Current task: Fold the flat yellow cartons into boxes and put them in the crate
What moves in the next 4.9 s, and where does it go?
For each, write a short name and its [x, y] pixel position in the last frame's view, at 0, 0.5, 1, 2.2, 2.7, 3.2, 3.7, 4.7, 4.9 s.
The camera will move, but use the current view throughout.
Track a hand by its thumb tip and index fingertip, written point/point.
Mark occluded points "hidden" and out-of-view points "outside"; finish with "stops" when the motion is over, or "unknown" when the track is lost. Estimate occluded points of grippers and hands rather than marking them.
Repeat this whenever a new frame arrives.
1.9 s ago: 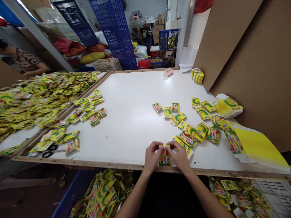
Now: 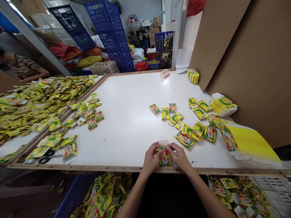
yellow carton: [191, 133] [191, 133] [191, 133] [167, 154] [164, 156] [163, 157] [164, 155] hidden hidden
yellow carton: [198, 129] [198, 129] [198, 129] [198, 129] [198, 129] [198, 129] [198, 129] [170, 139] [160, 150]
left hand: [163, 151]/[163, 147] [163, 148]/[164, 146] [164, 149]/[164, 147] [165, 152]/[161, 144] [163, 153]/[163, 148] [162, 149]/[163, 147] [163, 146]/[162, 146] [142, 160]/[138, 151] [163, 151]/[160, 145]
right hand: [168, 148]/[165, 149] [166, 148]/[164, 147] [166, 147]/[165, 148] [170, 149]/[170, 139] [167, 146]/[164, 146] [165, 148]/[162, 147] [165, 145]/[165, 147] [175, 133]/[175, 132] [164, 143]/[164, 140]

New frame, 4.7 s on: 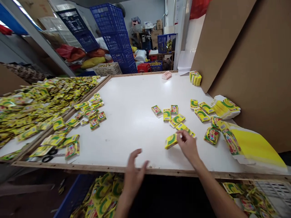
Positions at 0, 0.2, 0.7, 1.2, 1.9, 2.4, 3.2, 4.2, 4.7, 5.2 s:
yellow carton: [172, 140] [162, 151] [166, 158] [165, 159] [156, 159] hidden hidden hidden hidden hidden
yellow carton: [186, 143] [186, 143] [186, 143] [186, 143] [186, 143] [167, 149] [171, 159] [167, 160] hidden hidden
yellow carton: [186, 130] [186, 130] [186, 130] [186, 130] [186, 130] [186, 130] [186, 130] [186, 130] [180, 134] [174, 162]
left hand: [144, 161]/[140, 152] [165, 153]/[163, 147] [164, 154]/[164, 149] [163, 151]/[164, 149] [152, 154]/[153, 152] [152, 158]/[146, 151] [168, 151]/[166, 143] [162, 152]/[162, 150] [125, 164]/[124, 158] [169, 155]/[165, 146]
right hand: [177, 135]/[177, 134] [166, 145]/[166, 141] [168, 148]/[165, 150] [166, 150]/[165, 149] [175, 147]/[174, 144] [167, 153]/[172, 143] [172, 147]/[170, 145] [176, 146]/[175, 144] [179, 140]/[178, 138] [176, 146]/[176, 144]

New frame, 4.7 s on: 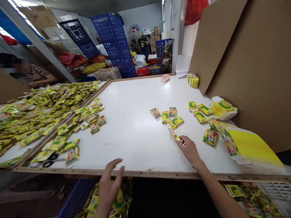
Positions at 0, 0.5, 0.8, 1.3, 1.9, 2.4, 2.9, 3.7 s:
yellow carton: [176, 136] [168, 161] [167, 162] [170, 162] [171, 159] [167, 160] hidden hidden
yellow carton: [176, 122] [176, 122] [176, 122] [176, 122] [176, 122] [176, 122] [173, 128] [185, 135]
left hand: [124, 167]/[123, 161] [168, 158]/[163, 149] [168, 159]/[167, 153] [168, 154]/[169, 151] [169, 150]/[169, 149] [165, 154]/[166, 153] [90, 178]/[86, 173] [178, 191]/[177, 186]
right hand: [178, 142]/[177, 140] [174, 148]/[175, 146] [174, 154]/[173, 150] [172, 152]/[169, 150] [171, 148]/[170, 150] [169, 145]/[168, 148] [176, 129]/[170, 124] [181, 137]/[187, 130]

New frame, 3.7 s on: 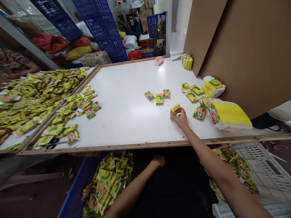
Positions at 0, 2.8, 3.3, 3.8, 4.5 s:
yellow carton: [175, 111] [175, 113] [171, 120] [166, 130] [162, 130]
left hand: [170, 159]/[169, 156] [169, 163]/[168, 161] [168, 136]/[167, 132] [166, 128]/[164, 121] [163, 129]/[163, 127]
right hand: [172, 114]/[177, 108] [177, 109]/[173, 110] [169, 117]/[167, 116] [171, 124]/[171, 120] [165, 126]/[164, 127]

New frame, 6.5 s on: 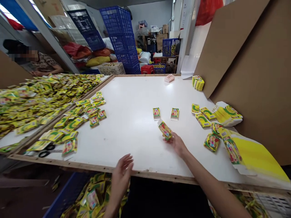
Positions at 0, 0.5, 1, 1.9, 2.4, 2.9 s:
yellow carton: [165, 131] [166, 159] [168, 164] [145, 170] hidden hidden
left hand: [133, 163]/[130, 155] [166, 158]/[164, 148] [169, 157]/[168, 151] [139, 171]/[140, 167] [125, 188]/[127, 178] outside
right hand: [171, 131]/[165, 132] [173, 154]/[172, 149] [172, 156]/[170, 153] [179, 159]/[178, 153] [173, 157]/[173, 155] [173, 156]/[173, 155]

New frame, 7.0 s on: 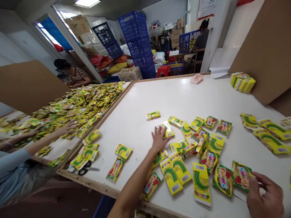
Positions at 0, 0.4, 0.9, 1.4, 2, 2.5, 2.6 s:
yellow carton: [154, 115] [154, 115] [171, 119] [228, 188] outside outside outside
left hand: [170, 138]/[166, 128] [157, 118]/[153, 113] [169, 122]/[167, 120] [236, 196]/[227, 177] [243, 210]/[238, 200] [248, 211]/[244, 202] [247, 210]/[244, 202]
right hand: [254, 178]/[253, 173] [257, 177]/[255, 172] [255, 178]/[250, 172] [234, 200]/[232, 186] [256, 214]/[246, 198] [258, 212]/[247, 204] [258, 212]/[248, 205]

